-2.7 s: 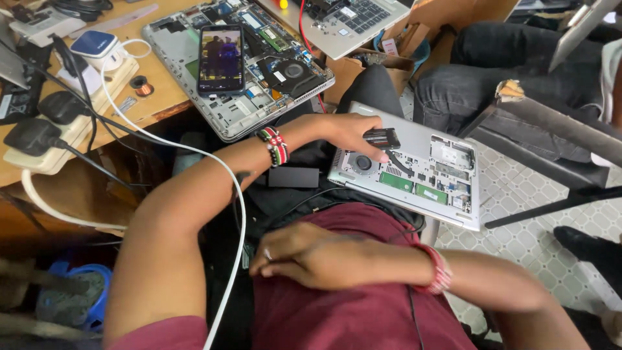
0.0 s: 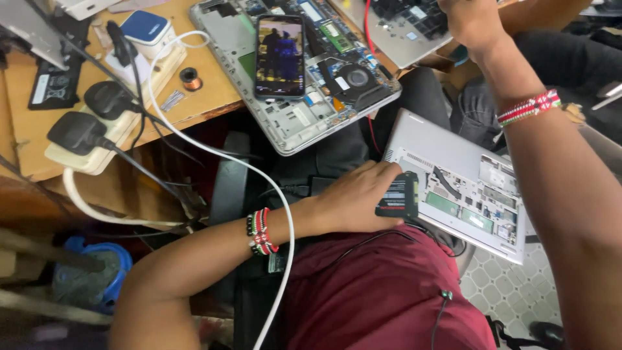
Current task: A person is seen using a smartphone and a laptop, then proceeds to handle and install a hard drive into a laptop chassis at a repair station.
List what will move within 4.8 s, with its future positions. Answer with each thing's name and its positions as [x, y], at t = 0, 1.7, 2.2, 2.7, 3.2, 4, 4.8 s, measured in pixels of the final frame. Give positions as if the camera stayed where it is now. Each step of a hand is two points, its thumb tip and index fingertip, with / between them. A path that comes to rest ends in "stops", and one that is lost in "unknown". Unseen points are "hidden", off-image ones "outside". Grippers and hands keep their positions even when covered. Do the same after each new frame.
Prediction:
black SSD with red and white label: [398, 196] hidden [419, 171] [426, 178] [431, 179] [418, 170] [426, 135]

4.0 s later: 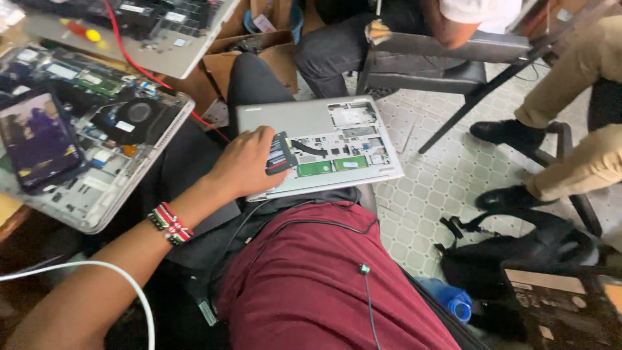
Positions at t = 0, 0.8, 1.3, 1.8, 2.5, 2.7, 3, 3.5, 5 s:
silver laptop with exposed underside: [319, 146] [319, 146] [319, 146] [319, 146] [319, 146] [319, 146] [319, 146] [323, 131] outside
black laptop with bottom cover removed: hidden hidden [354, 209] [308, 226] [299, 219] [299, 219] [300, 218] [306, 207] [306, 207]
black SSD with red and white label: [278, 154] [257, 126] [249, 104] [275, 131] [280, 149] [279, 149] [279, 149] [275, 152] hidden
left hand: [286, 174]/[272, 140] [272, 138]/[253, 129] [263, 109]/[252, 125] [290, 157]/[264, 137] [298, 170]/[273, 158] [295, 169]/[272, 156] [291, 169]/[270, 154] [287, 174]/[267, 156] unknown

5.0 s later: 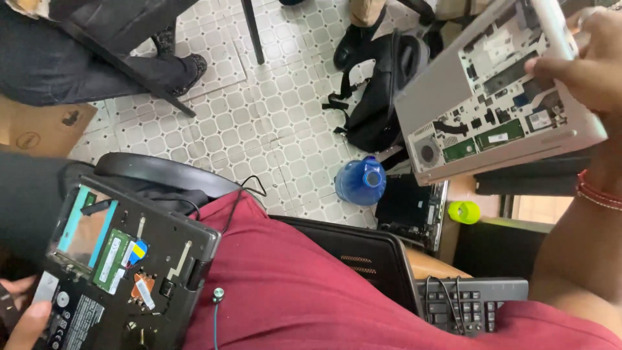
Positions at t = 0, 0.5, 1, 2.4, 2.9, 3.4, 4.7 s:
silver laptop with exposed underside: [496, 97] [486, 132] [515, 138] [414, 183] [417, 186] [422, 194] hidden
black laptop with bottom cover removed: [119, 277] [119, 277] [119, 277] [119, 277] [119, 277] [119, 277] [18, 259]
black SSD with red and white label: hidden hidden outside outside outside outside [15, 313]
right hand: [527, 63]/[562, 34] [526, 116]/[550, 101] [548, 122]/[575, 114] [428, 182]/[437, 184] [445, 167]/[449, 175] [355, 59]/[354, 60] [65, 185]/[71, 180]

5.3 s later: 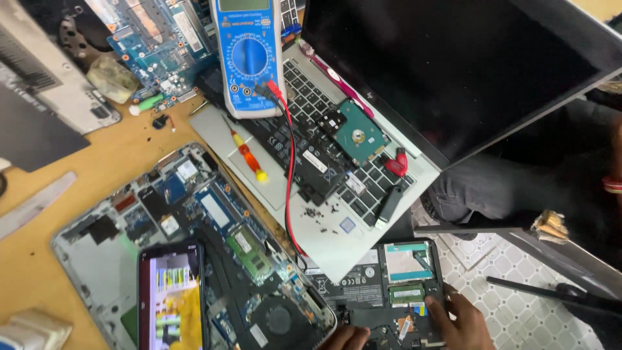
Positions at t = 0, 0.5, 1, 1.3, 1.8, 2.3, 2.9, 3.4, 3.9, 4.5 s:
black SSD with red and white label: hidden hidden hidden hidden [369, 342] outside [381, 336] [372, 329] [368, 326] [364, 321]
hard drive with green circuit board: [354, 131] [354, 131] [355, 127] [357, 129] [386, 141] [477, 225] [452, 295] [419, 288] [406, 310] [413, 334]
right hand: [429, 296]/[433, 294] [448, 224]/[453, 221] [358, 157]/[364, 112] [357, 167]/[369, 115] [388, 186]/[417, 133] [495, 280]/[538, 231] [485, 331]/[481, 284] [448, 324]/[445, 279] outside/[442, 321] [445, 332]/[430, 317]

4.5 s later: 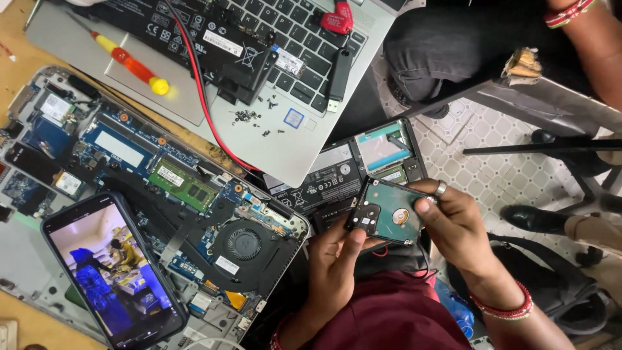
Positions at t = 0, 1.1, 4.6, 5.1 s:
hard drive with green circuit board: [391, 213] [394, 231] hidden hidden
left hand: [360, 229]/[376, 211] [347, 231]/[356, 219] unknown
right hand: [420, 201]/[405, 192] [422, 240]/[409, 222] unknown

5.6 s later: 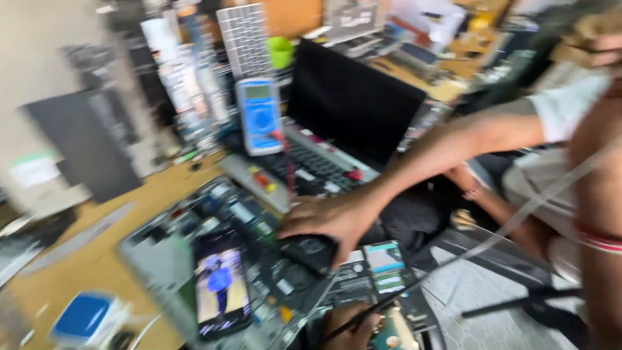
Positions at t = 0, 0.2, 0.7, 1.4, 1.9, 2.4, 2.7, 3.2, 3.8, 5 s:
hard drive with green circuit board: [397, 332] [393, 330] [389, 333] [388, 337] [383, 328] [375, 318] [379, 314] [382, 309] hidden [390, 308]
blue-handled soldering iron: hidden [598, 32] [547, 59] [505, 91] hidden hidden hidden hidden hidden hidden
left hand: [376, 314]/[376, 323] [372, 311]/[378, 315] [373, 318]/[376, 317] [369, 317]/[372, 319] [371, 314]/[374, 313] [362, 307]/[366, 307] [367, 305]/[370, 307] [371, 304]/[373, 306] [375, 313]/[378, 307] [347, 349]/[351, 342]

